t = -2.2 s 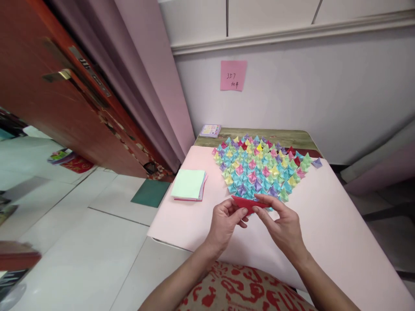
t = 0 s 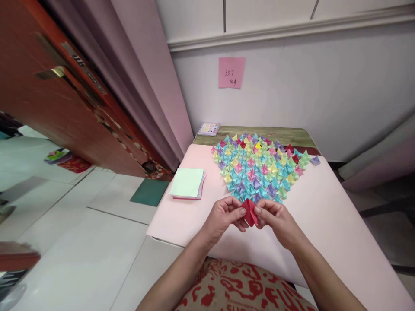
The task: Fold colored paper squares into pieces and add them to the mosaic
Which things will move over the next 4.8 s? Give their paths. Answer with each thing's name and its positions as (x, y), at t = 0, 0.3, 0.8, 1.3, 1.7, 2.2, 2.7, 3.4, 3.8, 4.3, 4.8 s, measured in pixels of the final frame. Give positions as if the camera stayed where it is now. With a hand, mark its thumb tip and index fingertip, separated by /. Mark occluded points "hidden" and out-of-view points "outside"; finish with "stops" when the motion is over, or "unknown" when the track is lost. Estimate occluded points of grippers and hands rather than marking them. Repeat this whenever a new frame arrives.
red origami paper piece: (249, 212) (247, 206) (247, 204) (247, 205) (247, 207) (243, 200) (244, 203) (250, 212) (249, 210) (250, 204) (248, 207)
left hand: (247, 209)/(243, 211) (246, 206)/(240, 198) (250, 208)/(250, 206) (249, 208)/(250, 208) (246, 202)/(245, 207) (248, 204)/(244, 201) (244, 206)/(242, 195) (249, 211)/(247, 214) (252, 209)/(248, 206) stops
right hand: (255, 208)/(258, 216) (252, 208)/(252, 207) (255, 211)/(250, 211) (252, 210)/(248, 202) (249, 206)/(247, 206) (250, 202)/(247, 196) (250, 207)/(249, 205) (253, 207)/(254, 213) (251, 208)/(249, 206) stops

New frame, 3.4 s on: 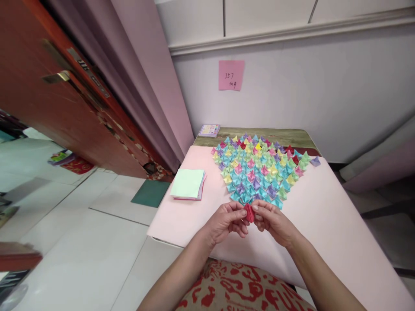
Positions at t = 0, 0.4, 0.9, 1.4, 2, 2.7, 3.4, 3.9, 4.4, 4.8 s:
red origami paper piece: (249, 213) (248, 211) (249, 204) (247, 207) (244, 210) (241, 204) (242, 209) (242, 209) (245, 210) (239, 205)
left hand: (248, 211)/(246, 215) (250, 209)/(247, 206) (249, 208)/(247, 208) (245, 210)/(250, 206) (250, 218)/(250, 209) (249, 209)/(247, 203) (240, 206)/(244, 205) (240, 204)/(244, 204) (241, 205)/(246, 204) (237, 199)/(240, 200)
right hand: (252, 207)/(253, 213) (250, 209)/(248, 207) (251, 210)/(250, 207) (251, 208)/(248, 206) (249, 209)/(248, 208) (248, 206)/(248, 203) (247, 207)/(245, 204) (245, 211)/(243, 207) (246, 212)/(244, 208) (250, 212)/(248, 204)

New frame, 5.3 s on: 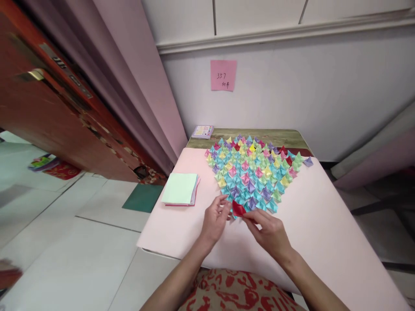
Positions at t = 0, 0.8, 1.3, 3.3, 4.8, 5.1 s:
red origami paper piece: (238, 209) (275, 137) (256, 130) hidden (244, 136) (244, 136)
left hand: (228, 203)/(228, 197) (213, 203)/(211, 193) (211, 205)/(210, 193) (210, 205)/(210, 197) stops
right hand: (248, 218)/(243, 218) (278, 139)/(278, 140) (260, 130)/(263, 130) unknown

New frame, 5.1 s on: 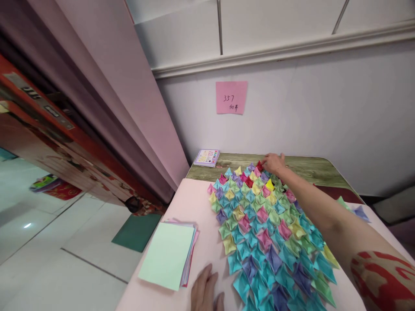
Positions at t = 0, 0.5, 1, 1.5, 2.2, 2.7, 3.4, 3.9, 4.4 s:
light green paper square: (167, 254) (167, 254) (167, 254) (167, 254) (167, 254) (167, 257) (166, 251) (162, 254) (212, 283)
left hand: (214, 290)/(217, 276) (215, 290)/(217, 276) (215, 291)/(217, 276) (219, 303)/(218, 278) (186, 281)/(173, 266) (176, 275)/(174, 270) (173, 273)/(172, 273) (170, 275)/(169, 280) outside
right hand: (263, 165)/(263, 164) (261, 168)/(262, 169) (276, 155)/(272, 159) (349, 298)/(336, 288) outside outside outside outside outside

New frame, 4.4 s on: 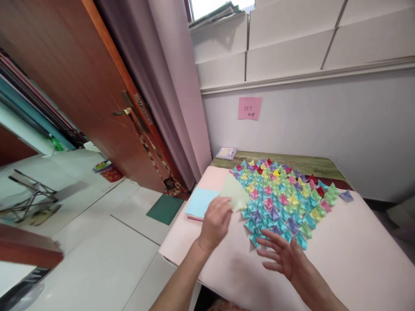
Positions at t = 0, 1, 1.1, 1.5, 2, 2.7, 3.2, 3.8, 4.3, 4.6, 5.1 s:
light green paper square: (234, 193) (291, 227) (289, 227) (284, 221) (274, 221) (277, 225) (274, 217) (278, 222) (280, 229) (278, 225) (285, 237)
left hand: (228, 212)/(233, 209) (286, 229)/(275, 215) (287, 228)/(284, 225) (287, 224)/(288, 225) (273, 218)/(267, 221) (277, 222)/(272, 218) (279, 222)/(273, 217) (283, 227)/(279, 223) (273, 220)/(272, 224) (278, 229)/(276, 230) (279, 230)/(277, 232)
right hand: (292, 235)/(264, 233) (290, 226)/(286, 219) (288, 226)/(282, 217) (300, 224)/(291, 221) (302, 228)/(300, 210) (296, 236)/(292, 215) (293, 239)/(292, 236) (289, 231)/(287, 236) (286, 234)/(285, 239) (285, 232)/(283, 229) (302, 233)/(290, 224)

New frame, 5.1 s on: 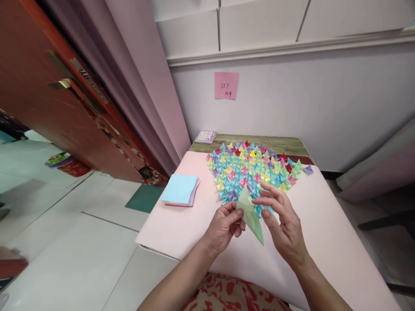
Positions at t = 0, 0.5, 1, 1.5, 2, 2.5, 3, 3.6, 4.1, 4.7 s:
light green paper square: (250, 214) (249, 207) (248, 209) (246, 204) (243, 207) (244, 204) (246, 207) (247, 203) (243, 204) (238, 202)
left hand: (244, 209)/(243, 211) (244, 207)/(246, 207) (246, 219)/(249, 221) (252, 217)/(253, 214) (251, 213)/(248, 207) (243, 209)/(247, 206) (244, 210)/(246, 207) (242, 212)/(243, 201) (244, 207)/(242, 205) (244, 206)/(238, 203)
right hand: (262, 210)/(253, 202) (250, 228)/(250, 214) (252, 216)/(248, 215) (252, 210)/(253, 212) (254, 212)/(256, 194) (251, 218)/(246, 218) (252, 218)/(250, 207) (253, 211)/(251, 201) (248, 203)/(247, 203) (248, 208)/(242, 198)

